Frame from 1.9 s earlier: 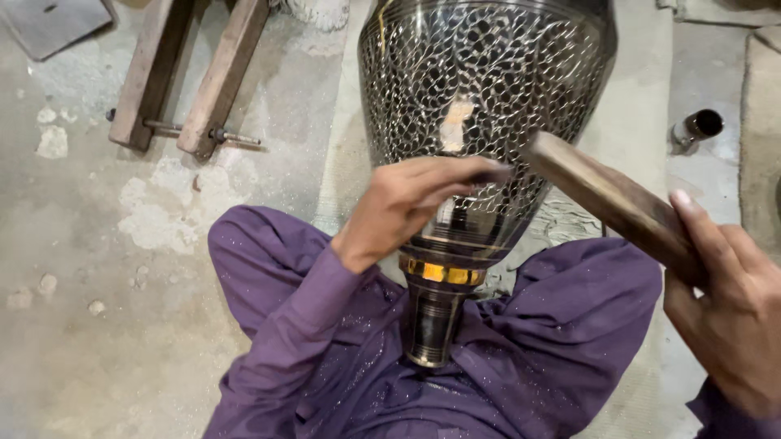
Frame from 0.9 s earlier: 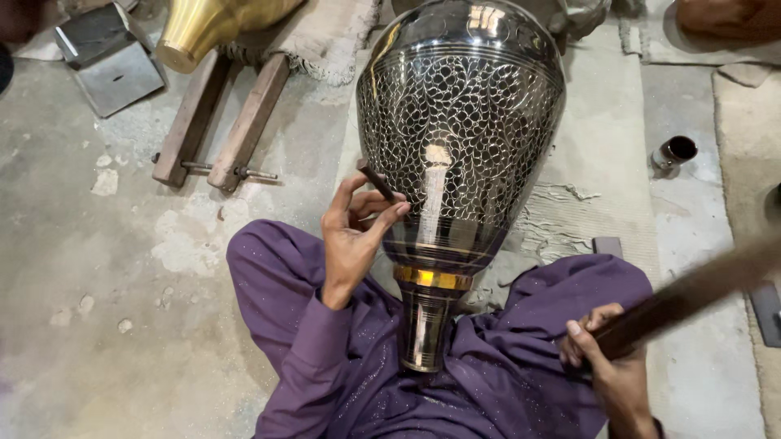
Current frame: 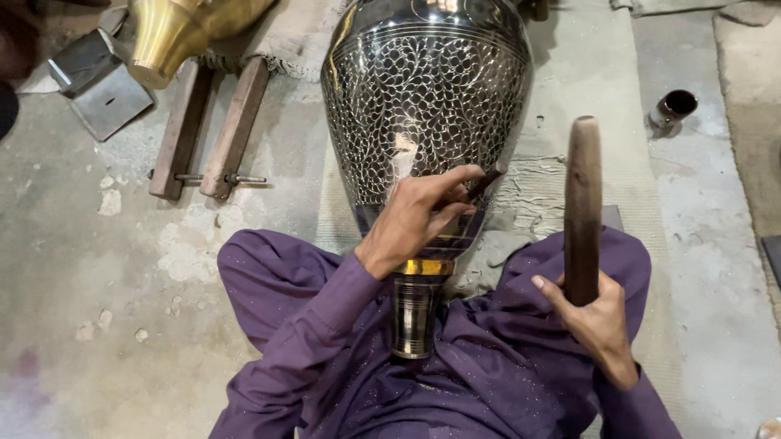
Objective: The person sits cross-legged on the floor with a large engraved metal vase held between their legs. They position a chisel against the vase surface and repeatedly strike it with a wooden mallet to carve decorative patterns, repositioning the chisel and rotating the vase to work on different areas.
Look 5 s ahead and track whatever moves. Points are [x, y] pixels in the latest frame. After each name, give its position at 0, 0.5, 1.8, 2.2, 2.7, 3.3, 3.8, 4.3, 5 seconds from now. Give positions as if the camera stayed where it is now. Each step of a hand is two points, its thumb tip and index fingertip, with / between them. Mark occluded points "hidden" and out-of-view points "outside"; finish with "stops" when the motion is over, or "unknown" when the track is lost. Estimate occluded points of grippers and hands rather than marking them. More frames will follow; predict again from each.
small dark metal chisel: [481, 187] [497, 193] [499, 198] [497, 198] [497, 203] [498, 194] [507, 199] [498, 197] [492, 202]
wooden stick mallet: [582, 213] [550, 202] [628, 157] [555, 174] [561, 184] [572, 190] [626, 170] [601, 200] [647, 150]
left hand: [465, 208]/[481, 169] [473, 211]/[499, 174] [476, 214]/[502, 179] [468, 214]/[499, 180] [472, 221]/[497, 187] [475, 212]/[500, 175] [474, 209]/[512, 181] [473, 215]/[498, 178] [462, 220]/[491, 184]
right hand: [540, 281]/[559, 291] [550, 266]/[566, 246] [581, 233]/[599, 232] [582, 246]/[597, 231] [593, 254]/[606, 234] [591, 257]/[611, 232] [595, 257]/[612, 225] [584, 253]/[593, 223] [582, 240]/[600, 221]

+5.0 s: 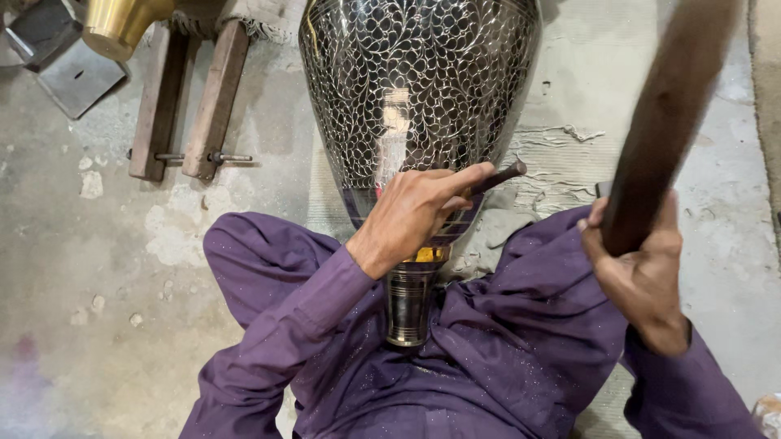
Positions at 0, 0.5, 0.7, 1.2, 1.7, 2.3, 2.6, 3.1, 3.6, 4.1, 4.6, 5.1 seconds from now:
wooden stick mallet: [665, 122] [580, 164] [619, 146] [577, 156] [560, 158] [572, 155] [676, 117] [655, 139] [637, 138] [630, 134] [614, 132] [564, 145]
left hand: [459, 201]/[491, 161] [467, 191]/[498, 150] [470, 194]/[504, 155] [464, 194]/[496, 155] [459, 202]/[487, 160] [466, 194]/[491, 154] [445, 195]/[495, 159] [457, 198]/[486, 156] [454, 199]/[481, 154] [455, 204]/[478, 163] [445, 195]/[486, 151] [455, 195]/[477, 151]
right hand: [587, 221]/[608, 201] [605, 240]/[623, 197] [605, 226]/[633, 200] [608, 215]/[627, 181] [604, 213]/[619, 182] [614, 225]/[624, 183] [606, 217]/[642, 180] [602, 204]/[635, 185] [602, 198]/[630, 172] [596, 204]/[619, 178] [605, 206]/[632, 170] [609, 195]/[617, 165]

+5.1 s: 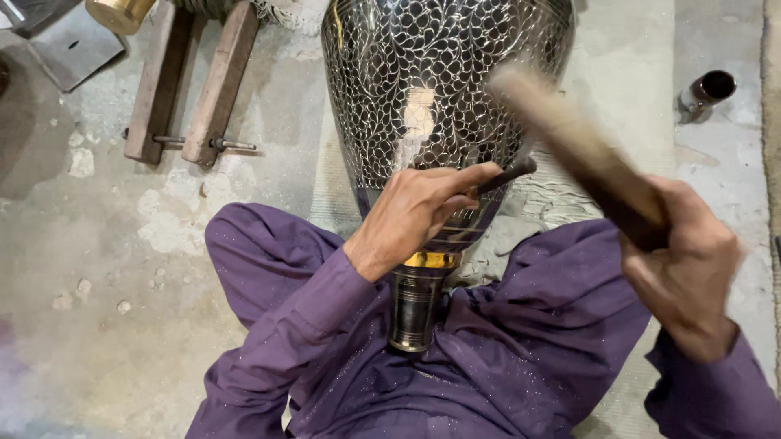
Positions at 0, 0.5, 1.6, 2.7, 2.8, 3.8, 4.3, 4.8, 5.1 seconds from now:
small dark metal chisel: [499, 179] [496, 187] [492, 183] [491, 180] [494, 183] [480, 186] [473, 177] [487, 180] [478, 182]
wooden stick mallet: [583, 159] [572, 165] [607, 150] [623, 138] [678, 120] [673, 103] [578, 141] [640, 135] [699, 108]
left hand: [470, 201]/[498, 159] [466, 208]/[489, 169] [464, 203]/[489, 164] [461, 203]/[491, 163] [462, 204]/[494, 165] [454, 207]/[474, 170] [459, 197]/[477, 158] [458, 202]/[487, 166] [454, 206]/[472, 166]
right hand: [625, 212]/[636, 183] [625, 221]/[637, 187] [620, 211]/[637, 183] [628, 211]/[663, 179] [615, 216]/[641, 182] [604, 214]/[619, 192] [613, 223]/[647, 168] [640, 200]/[679, 138] [609, 212]/[621, 180]

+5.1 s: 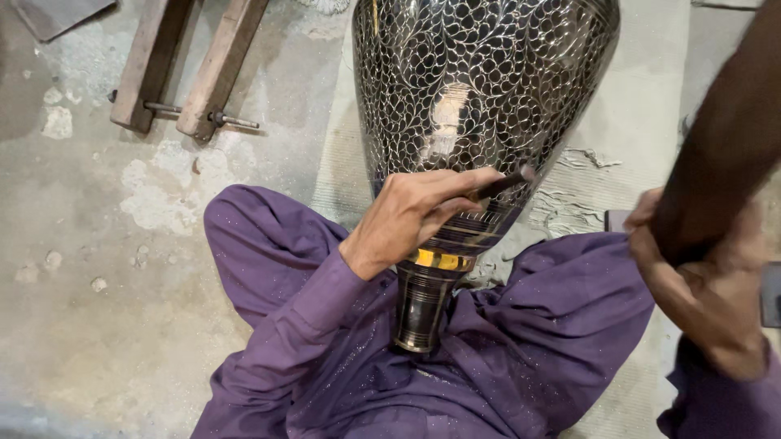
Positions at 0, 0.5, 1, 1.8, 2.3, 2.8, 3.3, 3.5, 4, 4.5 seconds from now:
small dark metal chisel: [500, 185] [493, 190] [492, 184] [510, 183] [498, 182] [487, 185] [485, 187] [488, 184] [498, 179] [486, 183]
wooden stick mallet: [732, 134] [565, 170] [557, 165] [726, 118] [713, 112] [713, 106] [632, 127] [559, 150] [598, 142] [560, 164]
left hand: [472, 208]/[497, 169] [473, 208]/[496, 172] [475, 207]/[494, 168] [470, 201]/[508, 168] [470, 204]/[491, 165] [465, 206]/[482, 166] [464, 209]/[478, 169] [466, 209]/[479, 168] [469, 199]/[493, 162] [467, 201]/[490, 166]
right hand: [626, 227]/[646, 197] [661, 240]/[649, 177] [648, 234]/[635, 168] [661, 229]/[685, 190] [640, 221]/[650, 191] [644, 194]/[668, 151] [658, 208]/[695, 139] [647, 214]/[643, 146] [672, 215]/[686, 143] [660, 214]/[656, 156]

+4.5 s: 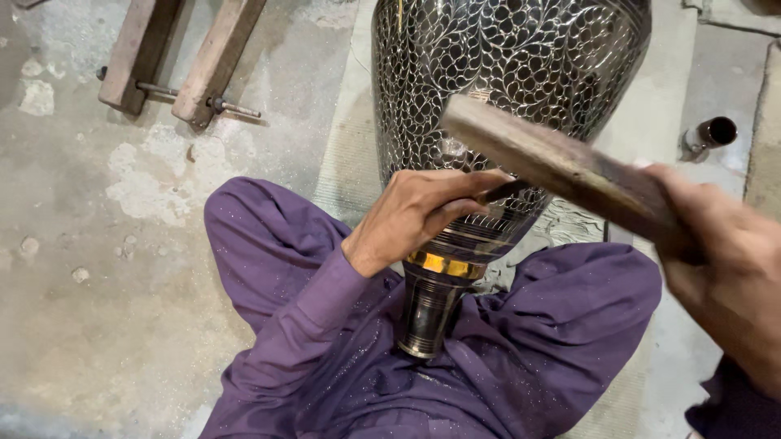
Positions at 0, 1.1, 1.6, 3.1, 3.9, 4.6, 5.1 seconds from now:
small dark metal chisel: [503, 190] [494, 189] [502, 183] [479, 186] [488, 184] [471, 183] [468, 182]
wooden stick mallet: [574, 174] [575, 144] [622, 127] [660, 98] [622, 111] [574, 133] [578, 119]
left hand: [481, 208]/[508, 174] [474, 212]/[490, 170] [474, 203]/[501, 169] [462, 209]/[473, 169] [463, 200]/[489, 164] [455, 206]/[467, 165] [453, 205]/[461, 166]
right hand: [670, 230]/[672, 174] [661, 218]/[663, 152] [678, 218]/[714, 145] [645, 199]/[685, 124] [679, 212]/[706, 133] [655, 221]/[653, 141] [648, 206]/[649, 119]

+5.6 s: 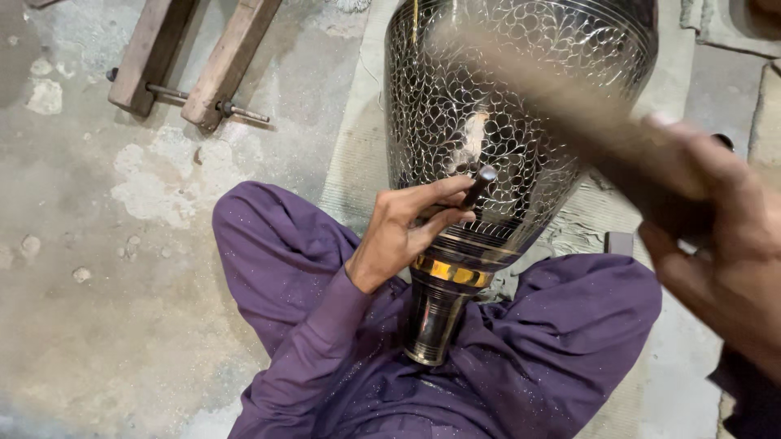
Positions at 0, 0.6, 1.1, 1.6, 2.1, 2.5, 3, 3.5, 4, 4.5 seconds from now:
small dark metal chisel: [476, 190] [378, 148] [358, 76] [355, 62] [352, 47] [347, 55] [387, 166] [528, 188] [559, 206] [561, 210]
wooden stick mallet: [583, 128] [675, 155] [661, 167] [649, 160] [586, 177] [586, 186] [625, 290] [631, 232] [644, 220] [663, 214]
left hand: [460, 214]/[469, 176] [403, 163]/[394, 144] [366, 34]/[379, 54] [381, 77]/[409, 85] [372, 26]/[379, 23] [370, 29]/[372, 29] [397, 176]/[390, 148] [516, 213]/[545, 154] [526, 222]/[571, 187] [524, 223]/[571, 196]
right hand: [645, 213]/[648, 133] [665, 247]/[689, 200] [621, 237]/[618, 191] [611, 231]/[608, 196] [572, 181]/[566, 186] [561, 203]/[556, 183] [559, 301]/[563, 297] [552, 295]/[570, 276] [581, 285]/[608, 275] [605, 282]/[627, 273]

